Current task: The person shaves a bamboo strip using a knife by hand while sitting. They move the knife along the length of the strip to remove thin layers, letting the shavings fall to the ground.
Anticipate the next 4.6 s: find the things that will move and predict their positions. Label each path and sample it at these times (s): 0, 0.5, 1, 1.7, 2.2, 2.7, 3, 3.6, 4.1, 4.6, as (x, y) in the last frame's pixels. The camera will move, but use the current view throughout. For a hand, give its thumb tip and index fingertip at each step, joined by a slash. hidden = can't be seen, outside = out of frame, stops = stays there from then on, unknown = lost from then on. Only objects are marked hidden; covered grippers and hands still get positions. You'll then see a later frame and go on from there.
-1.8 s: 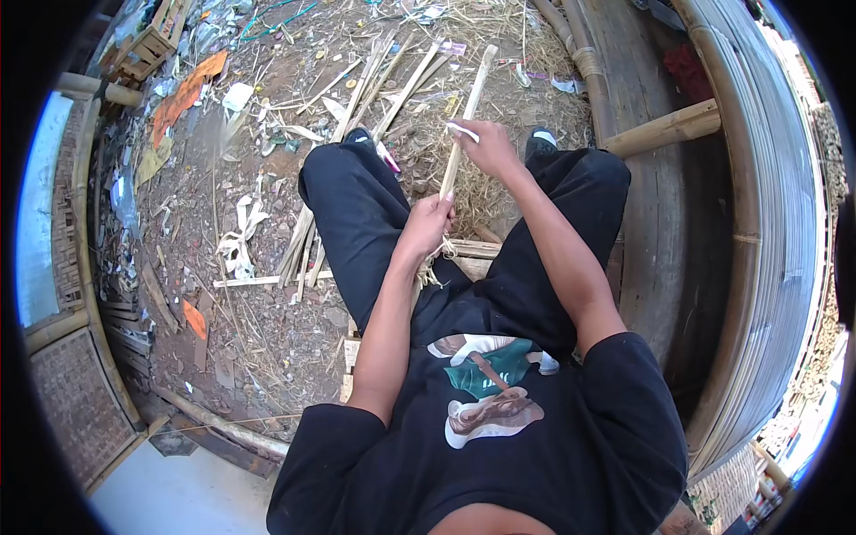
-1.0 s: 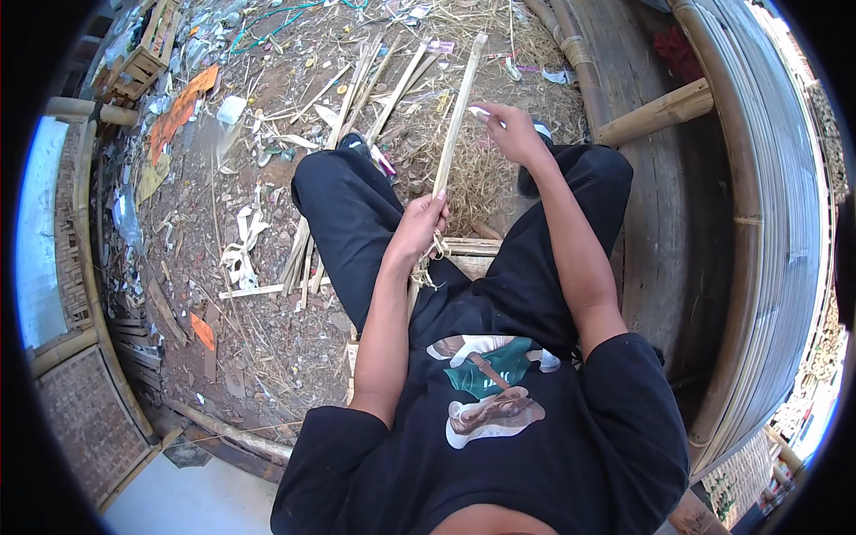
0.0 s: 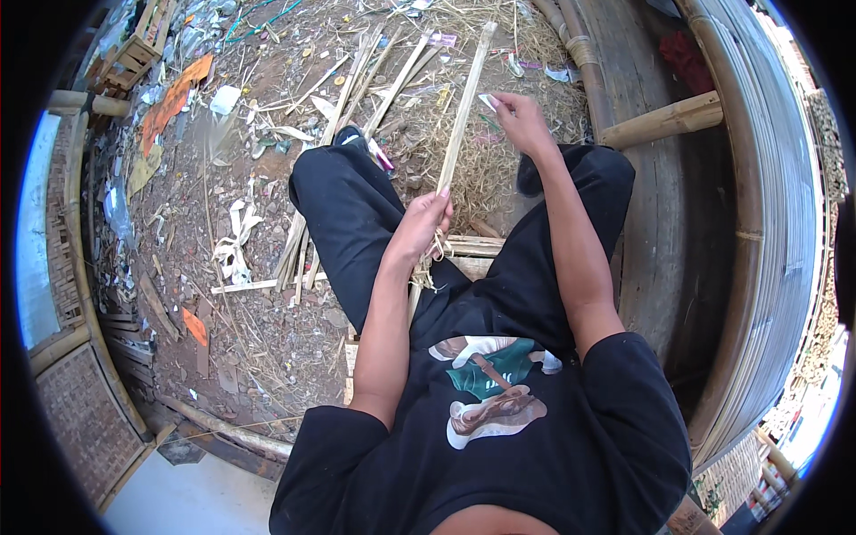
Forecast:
long pale bamboo strip: (446, 173) (448, 172) (451, 176) (449, 172) (445, 173) (432, 175) (438, 171) (435, 176) (427, 181) (434, 183)
small knife: (490, 102) (479, 82) (476, 76) (462, 100) (453, 116) (423, 165) (465, 122) (465, 143) (462, 111) (453, 89)
right hand: (486, 110)/(489, 93) (486, 80)/(476, 65) (486, 76)/(476, 58) (471, 97)/(457, 79) (465, 117)/(450, 103) (438, 163)/(424, 151) (472, 124)/(462, 113) (453, 153)/(462, 143) (470, 112)/(460, 105) (464, 89)/(450, 70)

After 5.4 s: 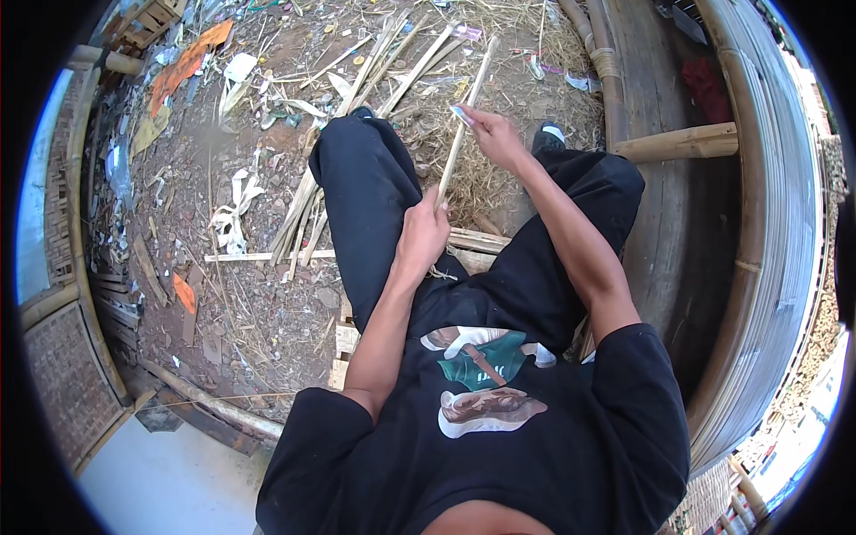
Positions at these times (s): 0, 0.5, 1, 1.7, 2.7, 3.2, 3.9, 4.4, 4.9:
small knife: (463, 116) (465, 121) (472, 120) (500, 135) (477, 89) (478, 101) (484, 106) (492, 111) (525, 125)
left hand: (444, 202)/(441, 184) (444, 198)/(441, 184) (442, 198)/(441, 187) (444, 193)/(451, 188) (454, 188)/(460, 195) (457, 192)/(456, 200) (454, 189)/(454, 194) (457, 188)/(457, 196) (451, 183)/(447, 192)
right hand: (470, 117)/(459, 101) (469, 121)/(461, 108) (462, 113)/(465, 110) (489, 158)/(495, 126) (486, 86)/(472, 68) (485, 100)/(473, 84) (473, 101)/(477, 87) (482, 104)/(481, 98) (514, 129)/(511, 116)

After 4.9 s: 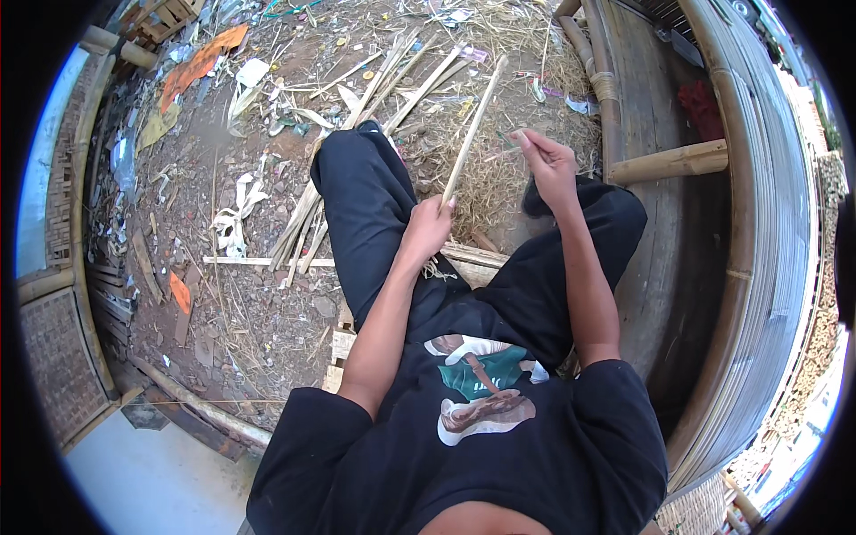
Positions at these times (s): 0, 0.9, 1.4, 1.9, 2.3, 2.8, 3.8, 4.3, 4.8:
small knife: (523, 140) (489, 103) (483, 119) (488, 122) (482, 154) (506, 167) (481, 125) (482, 135) (481, 137)
left hand: (451, 197)/(446, 205) (454, 197)/(462, 215) (454, 195)/(460, 214) (455, 197)/(460, 217) (451, 192)/(456, 211) (446, 190)/(454, 209) (457, 196)/(462, 208) (458, 193)/(466, 206) (459, 199)/(465, 214)
right hand: (512, 145)/(509, 132) (496, 103)/(488, 87) (485, 117)/(475, 103) (479, 115)/(482, 107) (466, 147)/(464, 137) (491, 180)/(493, 150) (485, 125)/(474, 111) (484, 137)/(472, 122) (476, 133)/(474, 128)

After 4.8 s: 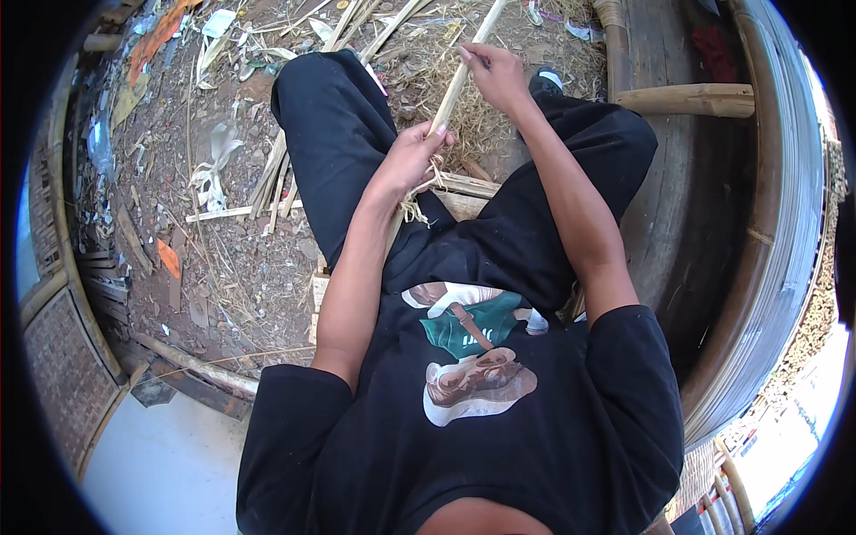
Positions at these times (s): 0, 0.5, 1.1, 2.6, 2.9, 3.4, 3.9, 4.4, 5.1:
long pale bamboo strip: (443, 114) (426, 115) (426, 108) (441, 107) (441, 110) (437, 106) (438, 105) (435, 100) (428, 104)
small knife: (471, 55) (462, 92) (518, 97) (467, 36) (468, 45) (468, 61) (460, 55) (477, 83) (525, 66)
left hand: (445, 121)/(452, 138) (430, 120)/(436, 136) (420, 109)/(433, 134) (435, 115)/(448, 126) (435, 114)/(447, 126) (432, 114)/(445, 125) (432, 113)/(444, 125) (427, 109)/(440, 123) (421, 109)/(435, 124)
right hand: (464, 50)/(462, 45) (462, 82)/(452, 74) (504, 94)/(502, 86) (477, 38)/(467, 24) (473, 48)/(459, 30) (462, 48)/(451, 36) (459, 47)/(460, 41) (481, 77)/(477, 71) (512, 63)/(519, 47)

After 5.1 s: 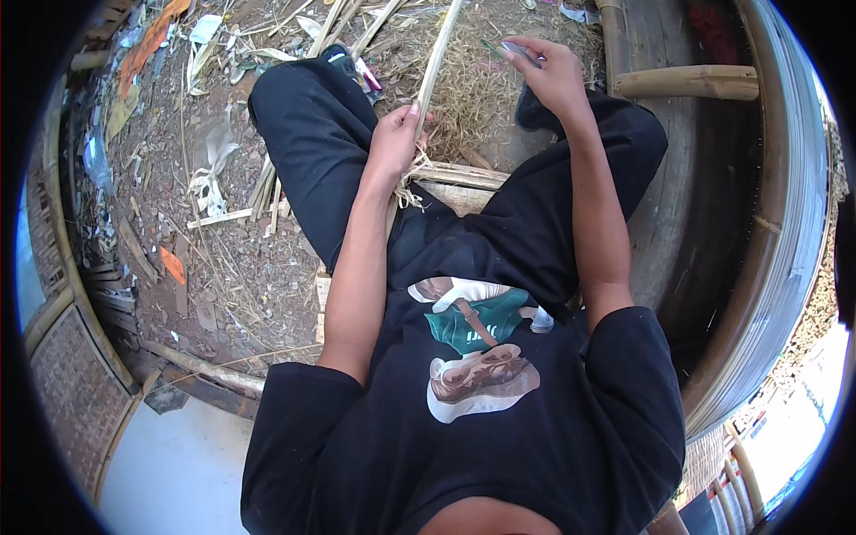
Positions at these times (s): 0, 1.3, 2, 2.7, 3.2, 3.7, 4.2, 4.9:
small knife: (522, 53) outside (457, 24) (438, 57) (458, 29) (455, 31) (456, 44) (451, 48)
right hand: (508, 51)/(515, 34) outside (465, 19)/(447, 4) (451, 52)/(431, 35) (469, 27)/(449, 8) (463, 30)/(447, 13) (461, 47)/(449, 30) (447, 46)/(445, 38)

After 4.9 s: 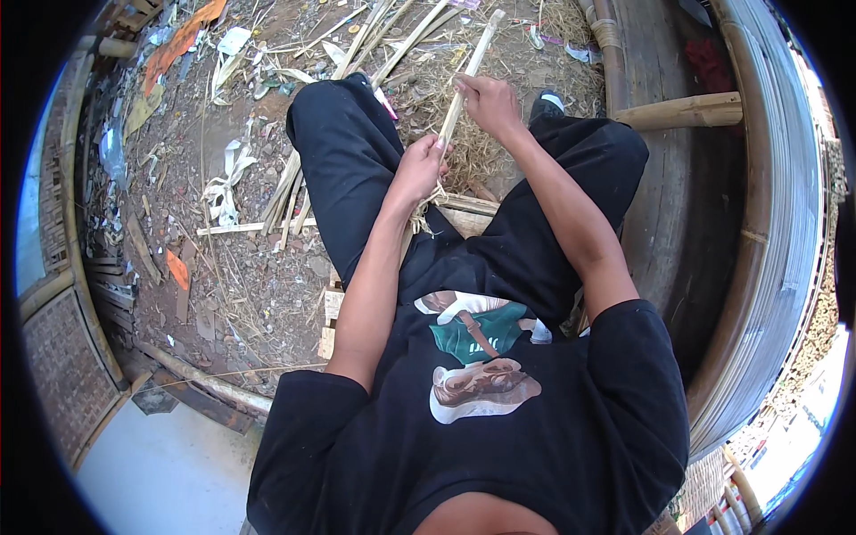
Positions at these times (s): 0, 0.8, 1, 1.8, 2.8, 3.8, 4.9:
long pale bamboo strip: (445, 134) (446, 139) (447, 136) (452, 139) (433, 142) (462, 90) (437, 72)
small knife: (463, 84) (474, 117) (474, 130) hidden hidden hidden hidden
left hand: (441, 139)/(450, 147) (442, 137)/(447, 144) (442, 137)/(447, 143) (446, 137)/(452, 146) (430, 128)/(444, 134) (463, 81)/(471, 97) (444, 44)/(457, 60)
right hand: (460, 83)/(458, 75) (475, 116)/(467, 109) (481, 129)/(471, 120) (525, 219)/(504, 205) (476, 169)/(473, 149) (469, 89)/(457, 101) (485, 104)/(517, 83)

